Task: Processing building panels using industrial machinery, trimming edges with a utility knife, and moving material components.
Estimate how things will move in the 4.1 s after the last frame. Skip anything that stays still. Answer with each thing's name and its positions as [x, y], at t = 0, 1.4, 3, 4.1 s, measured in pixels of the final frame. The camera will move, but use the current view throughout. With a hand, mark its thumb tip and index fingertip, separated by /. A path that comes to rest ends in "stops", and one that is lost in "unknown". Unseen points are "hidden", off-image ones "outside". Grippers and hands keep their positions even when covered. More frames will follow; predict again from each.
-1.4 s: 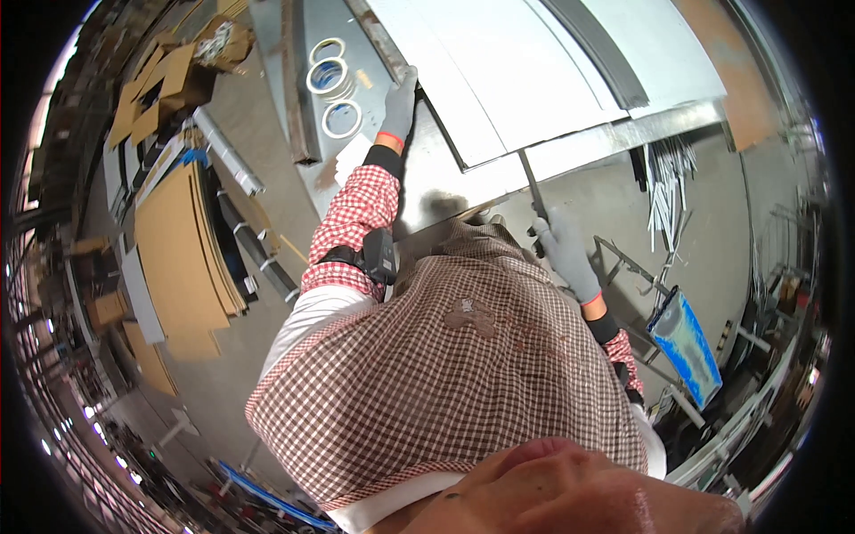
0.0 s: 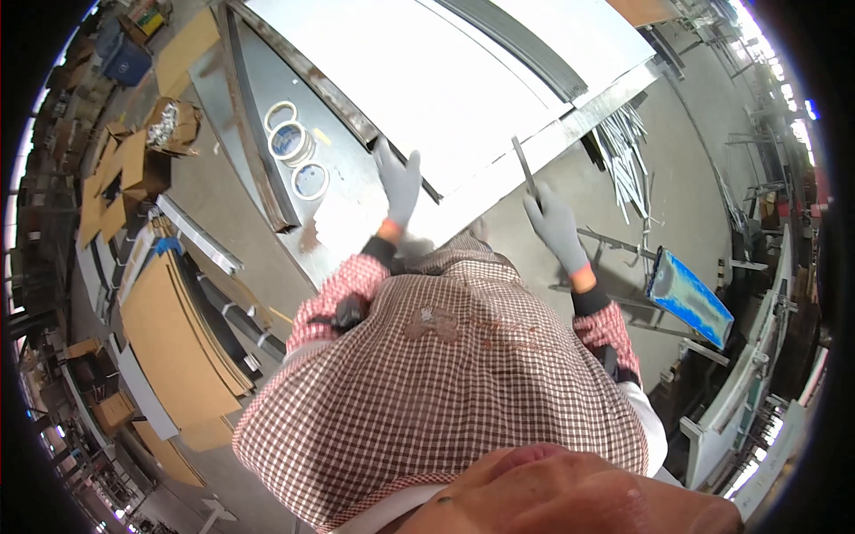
black-handled knife: [529, 178] [452, 99] stops
long grey offcut strip: hidden [366, 106] [718, 99] hidden
left hand: [415, 152]/[391, 138] [422, 190]/[407, 170] [360, 158]/[338, 160] [401, 154]/[389, 167]
right hand: [530, 197]/[536, 196] [446, 185]/[439, 179] [707, 178]/[730, 166] [529, 82]/[539, 57]

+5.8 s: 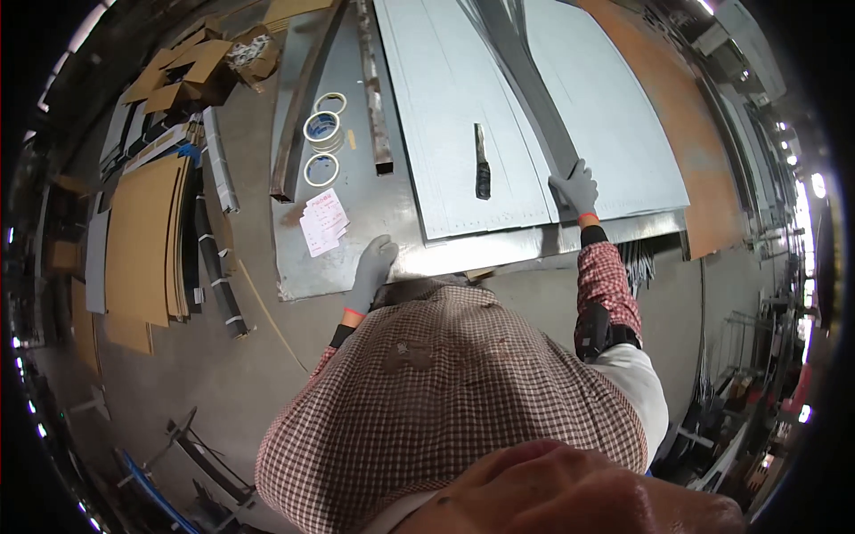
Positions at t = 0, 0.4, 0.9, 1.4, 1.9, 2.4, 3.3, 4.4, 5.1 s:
bundle of long grey panel strips: [526, 80] [503, 140] [485, 192] [373, 250] [366, 276] [387, 217] [370, 257] [426, 324] [429, 268]
left hand: [390, 246]/[389, 239] [486, 140]/[526, 158] [443, 106]/[490, 101] [327, 192]/[368, 178] [334, 234]/[366, 219] [357, 158]/[386, 153] [325, 211]/[361, 195] [422, 282]/[438, 289] [418, 170]/[406, 165]
right hand: [553, 178]/[577, 162] [531, 253]/[565, 221] [499, 422]/[538, 390] [477, 434]/[504, 402] [459, 446]/[487, 416] [436, 380]/[463, 344] [443, 428]/[470, 399] [444, 488]/[463, 458] [463, 473]/[476, 445]

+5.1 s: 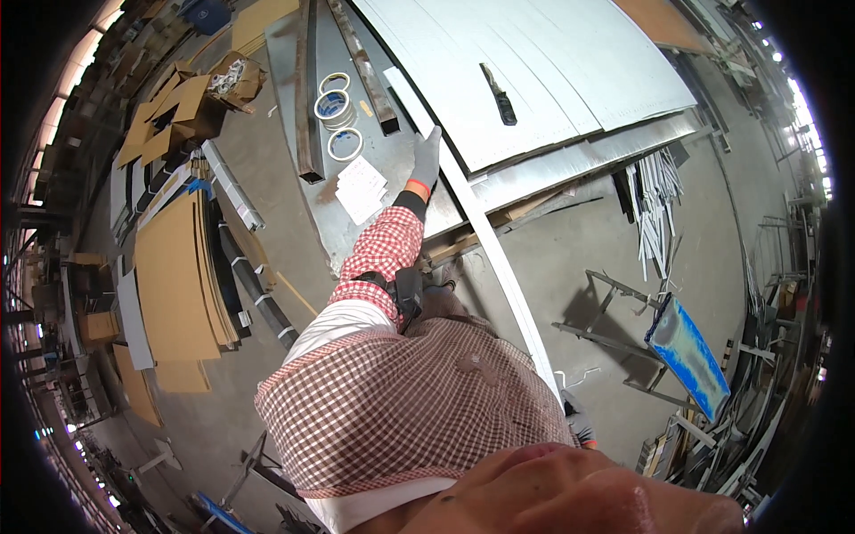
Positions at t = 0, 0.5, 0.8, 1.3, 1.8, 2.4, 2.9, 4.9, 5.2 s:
black-handled knife: [500, 96] [500, 96] [500, 96] [500, 96] [500, 96] [534, 123] [682, 223] [685, 127] [676, 131]
bundle of long grey panel strips: [474, 214] [450, 145] [427, 108] [414, 90] [419, 89] hidden hidden hidden hidden
rusty square metal tube: [361, 60] [361, 60] [373, 40] [374, 57] [402, 101] [375, 59] hidden hidden hidden
left hand: [436, 128]/[422, 130] [431, 116]/[421, 115] [400, 107]/[398, 108] [416, 127]/[405, 122] [449, 201]/[437, 191] [440, 116]/[416, 97] [454, 71]/[439, 61] [645, 79]/[642, 64] [634, 87]/[629, 70]
right hand: [554, 424]/[560, 392] [502, 264]/[495, 253] [467, 190]/[461, 196] [472, 187]/[470, 196] [481, 199]/[480, 202] [543, 153]/[539, 138] [670, 230]/[664, 227] [688, 147]/[687, 148] [678, 152]/[677, 152]

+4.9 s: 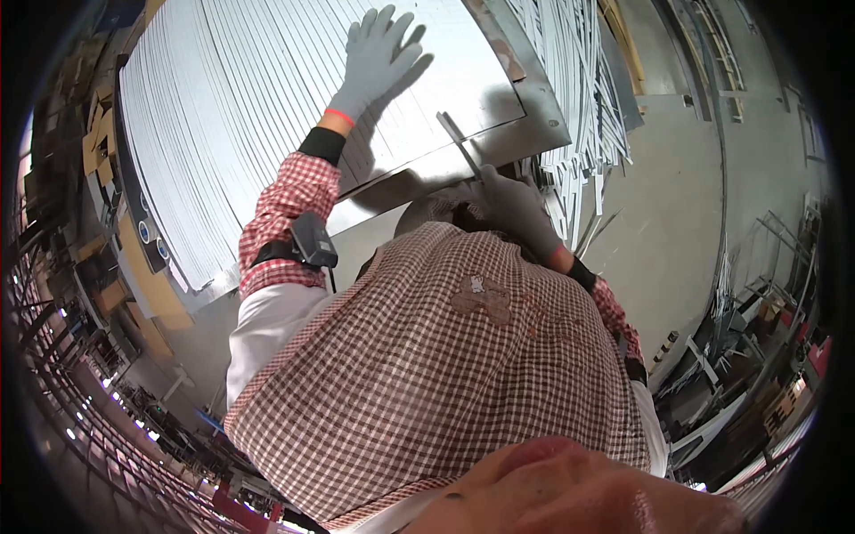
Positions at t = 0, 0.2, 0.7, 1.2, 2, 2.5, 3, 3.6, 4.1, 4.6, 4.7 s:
black-handled knife: [470, 158] [452, 163] [431, 169] [428, 174] [400, 222] [375, 191] [351, 215] [346, 232] stops
left hand: [422, 53]/[416, 24] [398, 76]/[392, 45] [406, 68]/[395, 34] [420, 62]/[415, 29] [366, 87]/[359, 54] [360, 86]/[354, 54] [307, 132]/[298, 100] [303, 132]/[294, 100] [308, 134]/[299, 100] [333, 119]/[326, 84] [321, 125]/[312, 92]
right hand: [477, 189]/[493, 180] [457, 193]/[467, 186] [436, 207]/[449, 202] [425, 203]/[427, 186] [397, 224]/[401, 205] [372, 221]/[377, 218] [342, 251]/[357, 241] [345, 268]/[350, 260] [320, 260]/[326, 255] [318, 260]/[321, 234] [329, 270]/[333, 244]

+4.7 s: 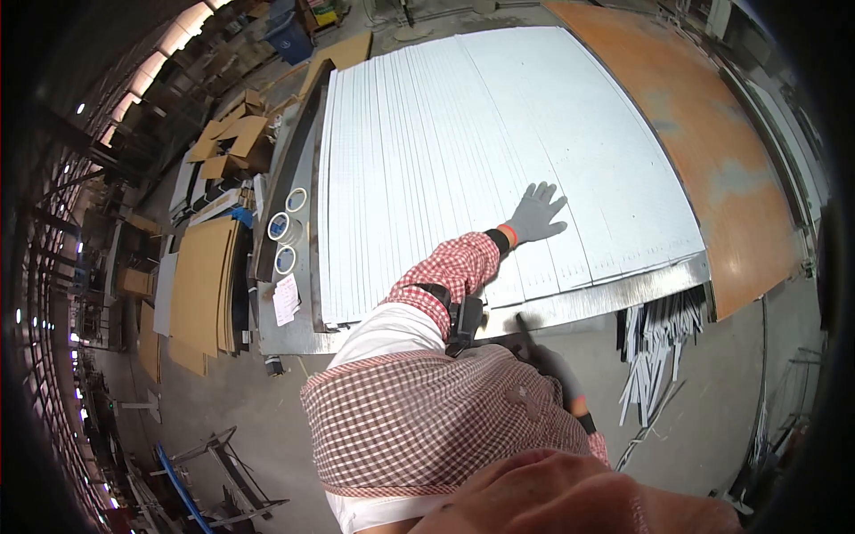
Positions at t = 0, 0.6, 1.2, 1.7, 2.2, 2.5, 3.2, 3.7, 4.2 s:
black-handled knife: [526, 336] [682, 316] [673, 265] [664, 259] [658, 282] [656, 288] [651, 304] [532, 178] [532, 178]
left hand: [568, 226]/[568, 198] [670, 201]/[670, 178] [655, 203]/[650, 178] [662, 203]/[653, 181] [667, 210]/[665, 190] [669, 209]/[666, 188] [660, 206]/[657, 185] [668, 223]/[667, 204] [668, 224]/[667, 210]
right hand: [527, 358]/[531, 337] [686, 340]/[690, 328] [695, 277]/[696, 281] [689, 258]/[687, 258] [677, 290]/[677, 287] [664, 285]/[663, 283] [678, 324]/[682, 307] [687, 230]/[681, 237] [680, 225]/[671, 220]

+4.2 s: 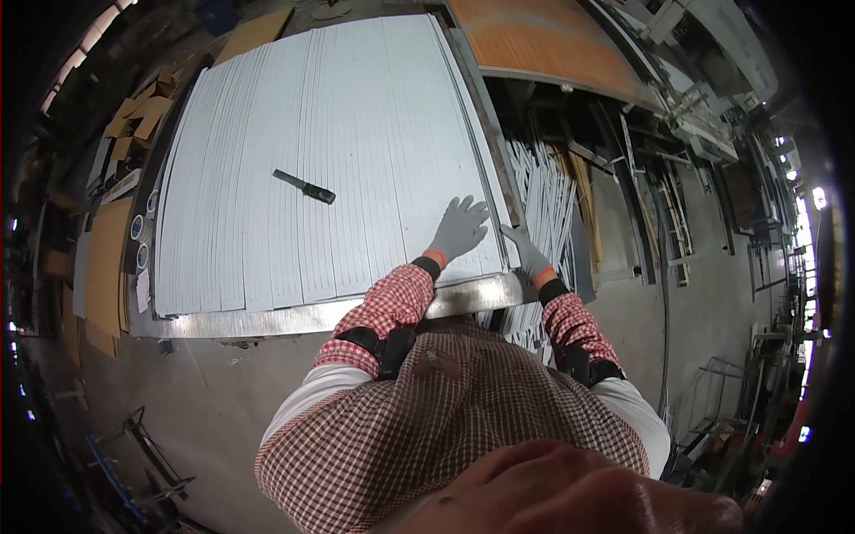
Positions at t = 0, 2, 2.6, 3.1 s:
long white offcut strip: [477, 133] [567, 372] hidden hidden
second rusty square metal tube: [486, 120] [486, 120] [478, 121] [464, 70]
left hand: [483, 226]/[485, 210] [474, 221]/[481, 207] [471, 229]/[476, 214] [173, 289]/[162, 291]
right hand: [499, 228]/[497, 221] [539, 370]/[539, 364] [494, 215]/[503, 202] [544, 347]/[542, 328]

